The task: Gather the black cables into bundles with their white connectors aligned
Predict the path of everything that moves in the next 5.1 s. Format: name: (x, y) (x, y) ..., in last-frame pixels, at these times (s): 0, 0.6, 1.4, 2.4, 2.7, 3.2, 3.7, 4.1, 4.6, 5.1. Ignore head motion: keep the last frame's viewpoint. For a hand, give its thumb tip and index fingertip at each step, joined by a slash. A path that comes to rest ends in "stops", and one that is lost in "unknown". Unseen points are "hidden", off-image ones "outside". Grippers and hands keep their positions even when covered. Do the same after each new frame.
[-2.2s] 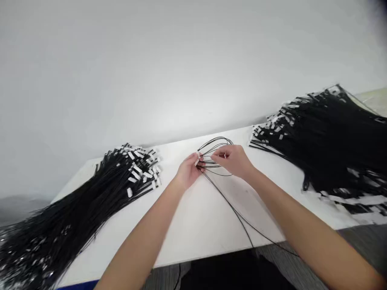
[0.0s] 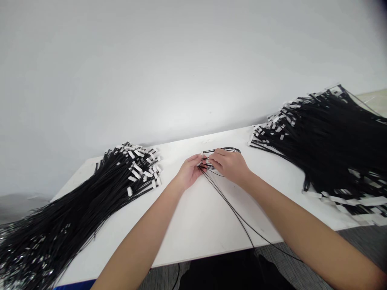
black cable bundle with white connectors: (211, 164) (209, 158) (215, 155) (211, 158) (211, 158) (211, 158) (211, 161) stops
right hand: (213, 158)/(214, 162) (214, 163)/(209, 170) (261, 118)/(254, 123) (217, 156)/(218, 159) (217, 156)/(218, 160) (217, 156)/(217, 160) (213, 158)/(211, 161) stops

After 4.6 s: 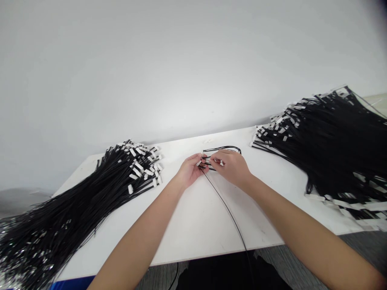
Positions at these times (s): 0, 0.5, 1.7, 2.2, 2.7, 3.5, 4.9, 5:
black cable bundle with white connectors: (212, 161) (211, 161) (210, 157) (216, 153) (216, 154) (214, 158) (214, 160) (211, 161)
right hand: (214, 159)/(213, 163) (213, 159)/(212, 161) (209, 172)/(205, 166) (230, 136)/(229, 138) (252, 122)/(249, 123) (217, 161)/(218, 166) (213, 158)/(212, 161) (217, 153)/(213, 145)

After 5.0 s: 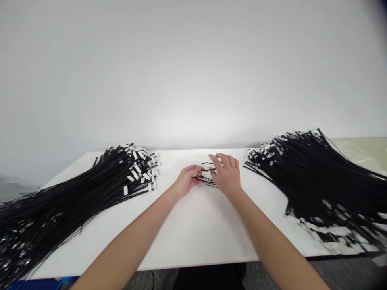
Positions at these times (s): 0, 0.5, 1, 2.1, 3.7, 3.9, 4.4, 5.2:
black cable bundle with white connectors: (207, 174) (221, 164) hidden hidden hidden hidden hidden hidden
black cable bundle with white connectors: hidden hidden hidden hidden hidden (98, 166) (133, 154) (198, 204)
left hand: (201, 167)/(204, 170) (199, 169)/(194, 162) (206, 179)/(206, 169) unknown
right hand: (213, 167)/(211, 160) (260, 153)/(247, 146) unknown

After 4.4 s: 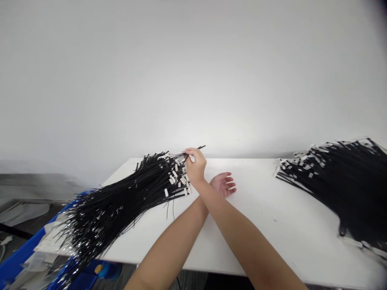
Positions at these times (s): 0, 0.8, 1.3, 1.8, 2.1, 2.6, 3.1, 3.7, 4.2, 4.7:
black cable bundle with white connectors: (178, 158) (236, 209) (237, 209) (236, 214) (207, 202) (237, 201) (221, 210) (238, 212) (238, 213) (236, 214)
left hand: (229, 174)/(230, 175) (223, 166)/(224, 167) (230, 169)/(231, 166) (233, 179)/(232, 169) (230, 181)/(231, 176) (229, 173)/(230, 175) (225, 174)/(226, 176) (230, 185)/(233, 181) (242, 176)/(240, 182) (231, 170)/(231, 175)
right hand: (191, 156)/(184, 153) (227, 185)/(221, 182) (236, 177)/(229, 170) (238, 170)/(238, 174) (243, 172)/(241, 173) (238, 172)/(234, 174) (241, 171)/(237, 163) (242, 168)/(241, 171) (240, 170)/(241, 176) (231, 186)/(231, 190)

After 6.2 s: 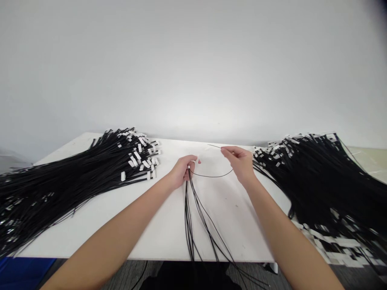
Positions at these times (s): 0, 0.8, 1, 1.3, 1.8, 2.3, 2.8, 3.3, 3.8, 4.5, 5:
left hand: (197, 158)/(199, 163) (198, 158)/(198, 163) (198, 158)/(198, 164) (198, 159)/(196, 165) (199, 160)/(196, 166) (200, 162)/(197, 168) stops
right hand: (225, 150)/(223, 150) (216, 158)/(214, 159) (215, 161)/(212, 161) (214, 163)/(211, 163) (213, 163)/(211, 164) (209, 166)/(208, 164) (209, 165)/(206, 165) (209, 166)/(205, 165) (209, 165)/(207, 157) (203, 173)/(197, 177) (204, 169)/(201, 170)

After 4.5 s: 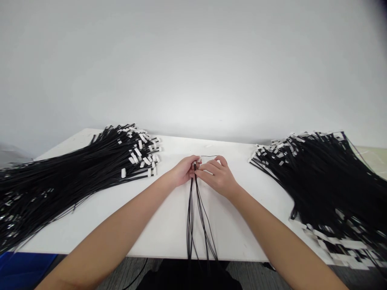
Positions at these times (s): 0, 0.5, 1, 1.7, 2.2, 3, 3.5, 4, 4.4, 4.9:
left hand: (201, 158)/(200, 163) (203, 160)/(197, 165) (203, 162)/(202, 166) (204, 158)/(206, 161) (205, 156)/(206, 160) (206, 157)/(207, 161) (206, 157)/(207, 162) (208, 159)/(207, 164) (208, 162)/(207, 168) (208, 163)/(206, 168)
right hand: (204, 171)/(198, 175) (205, 167)/(202, 167) (253, 140)/(250, 141) (230, 149)/(233, 153) (218, 159)/(219, 162) (219, 157)/(221, 159) (218, 161)/(220, 163) (220, 156)/(220, 157) (217, 159)/(213, 161) (216, 160)/(213, 161)

